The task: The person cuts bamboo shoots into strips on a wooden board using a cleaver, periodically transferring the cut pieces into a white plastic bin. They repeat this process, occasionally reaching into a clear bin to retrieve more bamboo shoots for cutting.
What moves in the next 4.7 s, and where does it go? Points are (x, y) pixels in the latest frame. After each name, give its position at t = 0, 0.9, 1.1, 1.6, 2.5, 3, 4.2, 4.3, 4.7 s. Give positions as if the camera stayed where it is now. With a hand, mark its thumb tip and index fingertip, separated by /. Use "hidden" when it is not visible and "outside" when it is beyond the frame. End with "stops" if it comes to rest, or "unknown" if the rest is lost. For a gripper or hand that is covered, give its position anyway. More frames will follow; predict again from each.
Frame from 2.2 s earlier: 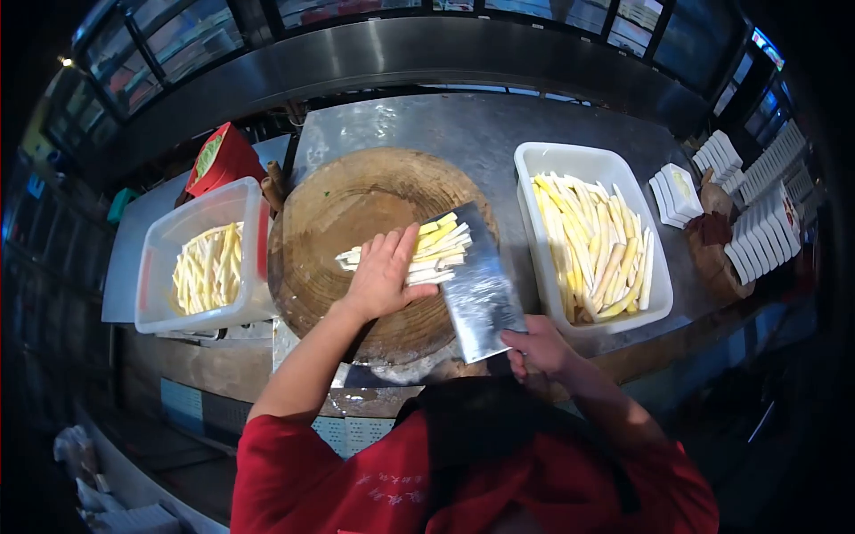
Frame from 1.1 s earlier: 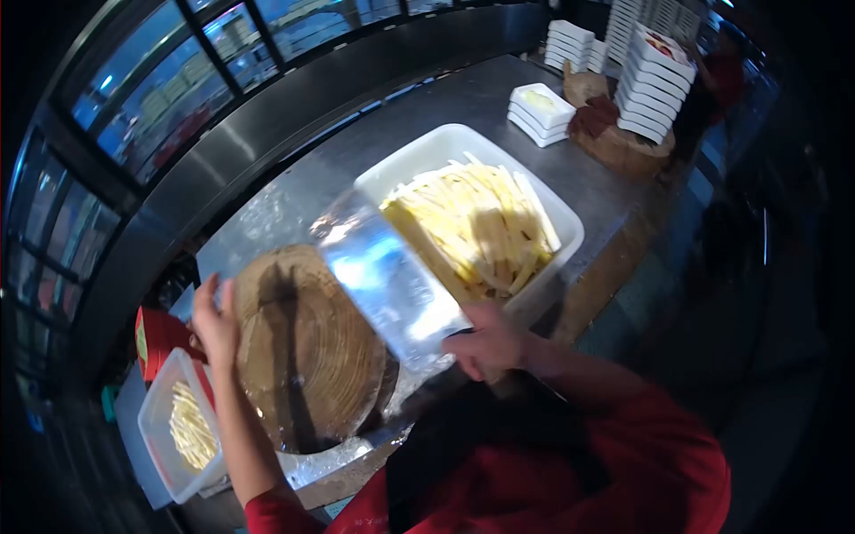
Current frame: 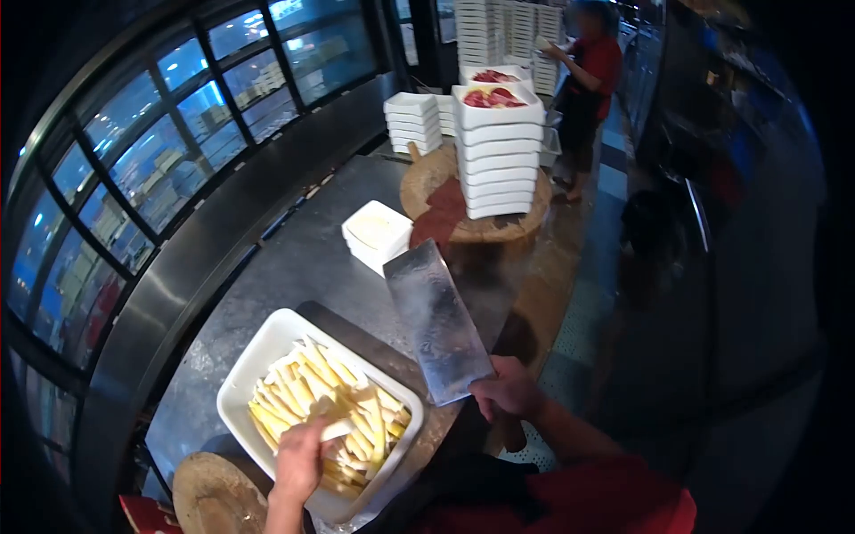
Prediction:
steel cleaver with wooden handle: (438, 323) (233, 519) (243, 530) outside outside outside (401, 332) (403, 332) (345, 333)
white bamboo shoot: (327, 431) outside outside outside outside outside (231, 506) stops
long yellow bamboo shoot: hidden hidden hidden hidden hidden hidden hidden (364, 446) (312, 437)
left hand: (324, 445)/(321, 420) outside outside outside outside outside (315, 430)/(318, 422) (363, 435)/(362, 431) (329, 449)/(329, 444)
right hand: (473, 384)/(471, 385) (270, 507)/(277, 497) (273, 518)/(275, 507) (271, 523)/(269, 514) (256, 530)/(257, 522) outside/(263, 525) (449, 395)/(449, 396) (448, 396)/(453, 402) (404, 398)/(412, 400)

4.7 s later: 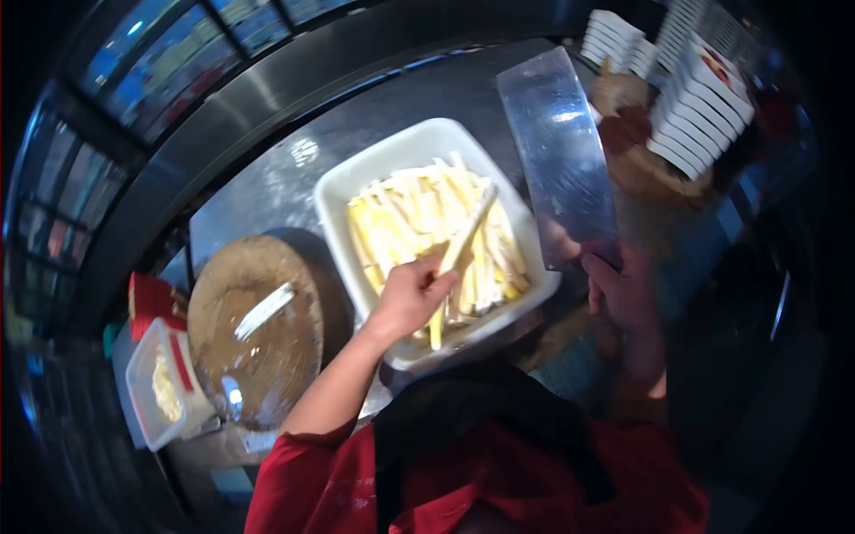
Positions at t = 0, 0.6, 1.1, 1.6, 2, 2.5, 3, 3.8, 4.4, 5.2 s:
steel cleaver with wooden handle: (561, 160) (247, 354) (256, 373) (246, 392) (260, 381) (254, 359) (272, 370) (274, 368) (290, 288) (564, 197)
long yellow bamboo shoot: (456, 254) (248, 366) (248, 394) (243, 397) (246, 403) (246, 389) (246, 389) (246, 389) (253, 340) hidden
white bamboo shoot tip: hidden (241, 313) (244, 331) (244, 331) (244, 331) (244, 331) (193, 382) (268, 378) (268, 345) hidden
left hand: (451, 279)/(448, 275) (274, 396)/(262, 388) (273, 394)/(264, 383) (267, 391)/(257, 388) (272, 398)/(260, 396) (262, 384)/(254, 382) (208, 394)/(197, 390) (270, 383)/(263, 382) (269, 347)/(259, 349) (374, 234)/(379, 227)
right hand: (586, 257)/(589, 264) (319, 366)/(328, 356) (313, 369)/(322, 357) (299, 389)/(300, 382) (325, 372)/(325, 366) (317, 366)/(322, 353) (334, 377)/(346, 366) (335, 358)/(340, 346) (367, 321)/(390, 314) (596, 299)/(594, 302)

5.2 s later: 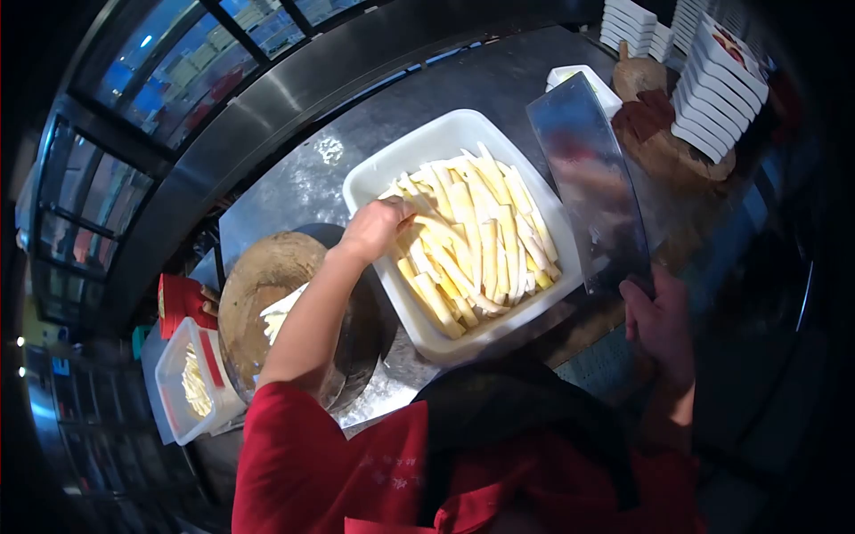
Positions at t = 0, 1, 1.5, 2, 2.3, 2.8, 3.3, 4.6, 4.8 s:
steel cleaver with wooden handle: (590, 180) (312, 354) (308, 371) (277, 377) (315, 373) (450, 183) (607, 210) (313, 362) (317, 360)
thin yellow bamboo shoot: (419, 214) (285, 382) (288, 380) (288, 380) (290, 376) (285, 307) hidden hidden hidden
left hand: (404, 226)/(409, 218) (297, 388)/(290, 379) (303, 385)/(294, 381) (302, 384)/(293, 382) (304, 383)/(295, 381) (284, 308)/(282, 304) (422, 223)/(429, 216) (308, 381)/(298, 377) (310, 381)/(298, 376)
right hand: (626, 284)/(624, 287) (371, 359)/(383, 347) (365, 379)/(376, 365) (321, 385)/(328, 371) (385, 375)/(388, 365) (533, 278)/(544, 280) (635, 310)/(635, 316) (374, 356)/(381, 343) (377, 355)/(385, 339)

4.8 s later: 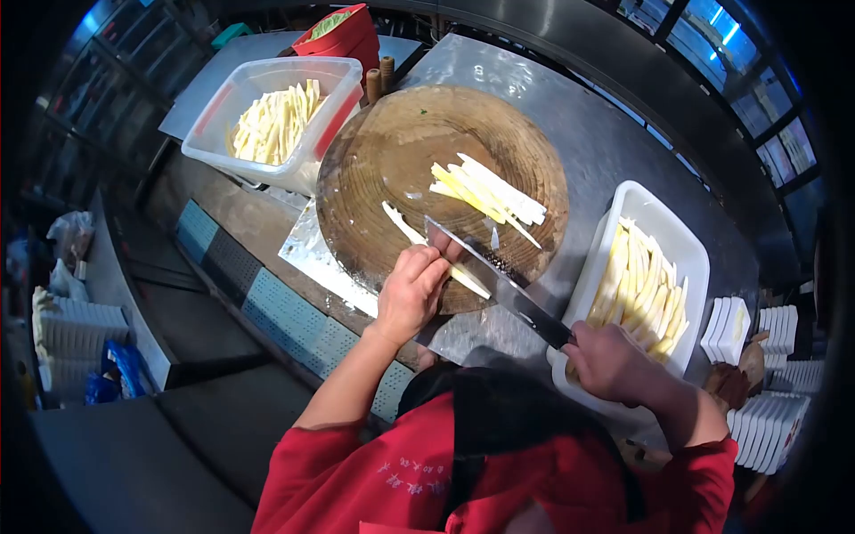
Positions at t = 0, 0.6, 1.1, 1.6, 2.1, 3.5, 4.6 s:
steel cleaver with wooden handle: (492, 279) (457, 255) (438, 257) (567, 199) (710, 335) (488, 263) (448, 259)
long pale bamboo shoot: (436, 251) (427, 262) (427, 263) (451, 250) (519, 197) hidden hidden
left hand: (445, 277)/(447, 263) (438, 284)/(437, 274) (443, 283)/(442, 274) (457, 268)/(453, 261) (555, 208)/(557, 202) (437, 266)/(438, 255) (428, 272)/(427, 264)
right hand: (567, 353)/(580, 346) (529, 318)/(541, 316) (507, 324)/(521, 319) (602, 299)/(604, 306) (676, 411)/(672, 419) (545, 337)/(554, 338) (512, 335)/(519, 330)

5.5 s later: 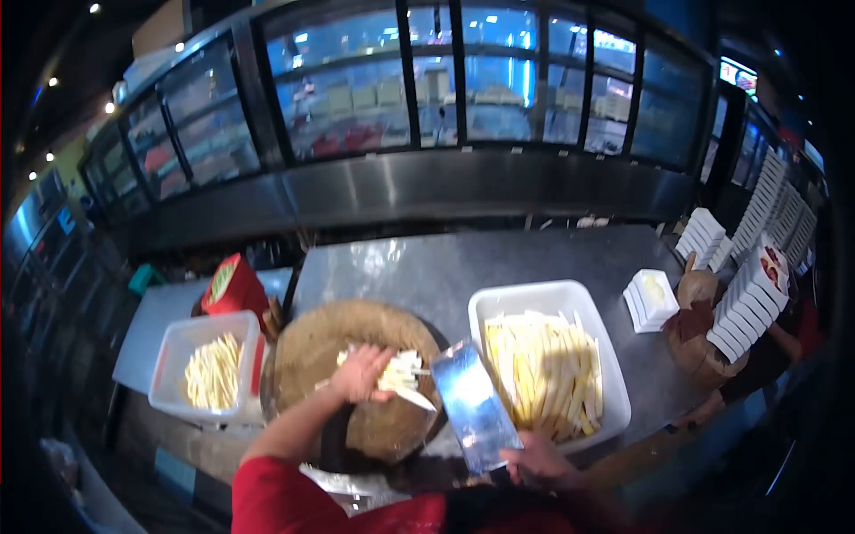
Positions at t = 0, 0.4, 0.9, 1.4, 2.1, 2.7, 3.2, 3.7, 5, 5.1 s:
steel cleaver with wooden handle: (474, 406) (449, 428) (323, 420) (413, 392) (668, 441) (686, 412) (613, 353) (422, 421) (360, 428) (373, 428)
bunch of bamboo shoot strips: (390, 370) (379, 370) (323, 333) (231, 354) hidden hidden hidden hidden hidden hidden
long yellow bamboo shoot: hidden hidden hidden hidden hidden (586, 352) (482, 344) (376, 439) (330, 440) (331, 442)
left hand: (393, 397)/(391, 350) (384, 384)/(362, 370) (313, 364)/(283, 336) (239, 360)/(223, 341) (498, 368)/(500, 344) (514, 369)/(525, 358) (401, 345)/(397, 328) (346, 442)/(333, 434) (358, 444)/(353, 438) (358, 447)/(353, 441)
right hand: (501, 452)/(504, 458) (467, 477)/(471, 479) (343, 457)/(348, 457) (440, 443)/(440, 441) (646, 489)/(647, 489) (675, 455)/(672, 452) (630, 416)/(624, 413) (477, 452)/(487, 453) (430, 455)/(437, 448) (441, 452)/(446, 446)

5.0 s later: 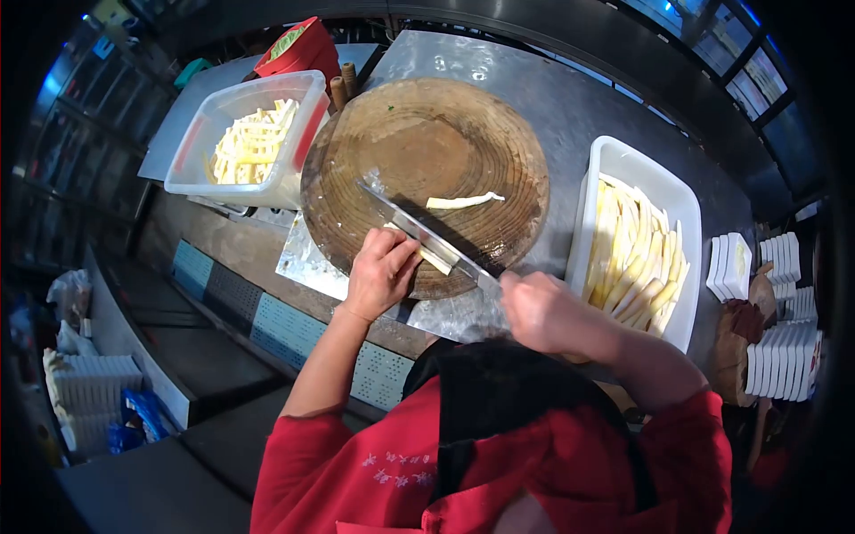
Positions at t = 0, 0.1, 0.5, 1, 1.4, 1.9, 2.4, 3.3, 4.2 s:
steel cleaver with wooden handle: (430, 238) (449, 243) (444, 242) (514, 227) (488, 233) (472, 237) (461, 242) (730, 382) (566, 208)
long yellow bamboo shoot: (421, 250) (420, 253) (447, 251) (499, 214) stops
thick tapered bamboo shoot: hidden hidden hidden hidden hidden hidden hidden (647, 288) (437, 234)
white bamboo shoot tip: (464, 202) (464, 202) (464, 202) (402, 181) (438, 230) (436, 241) (429, 238) (460, 206) (460, 206)
left hand: (416, 258)/(414, 248) (414, 262)/(413, 252) (413, 263)/(414, 255) (366, 192)/(371, 184) (407, 237)/(411, 226) (425, 248)/(428, 237) (425, 247)/(424, 237) (647, 304)/(646, 286) (442, 248)/(446, 233)
right hand: (508, 305)/(517, 298) (523, 305)/(529, 300) (520, 298)/(528, 297) (573, 301)/(588, 313) (541, 290)/(556, 298) (548, 304)/(562, 302) (541, 300)/(552, 301) (692, 432)/(687, 433) (604, 302)/(616, 313)

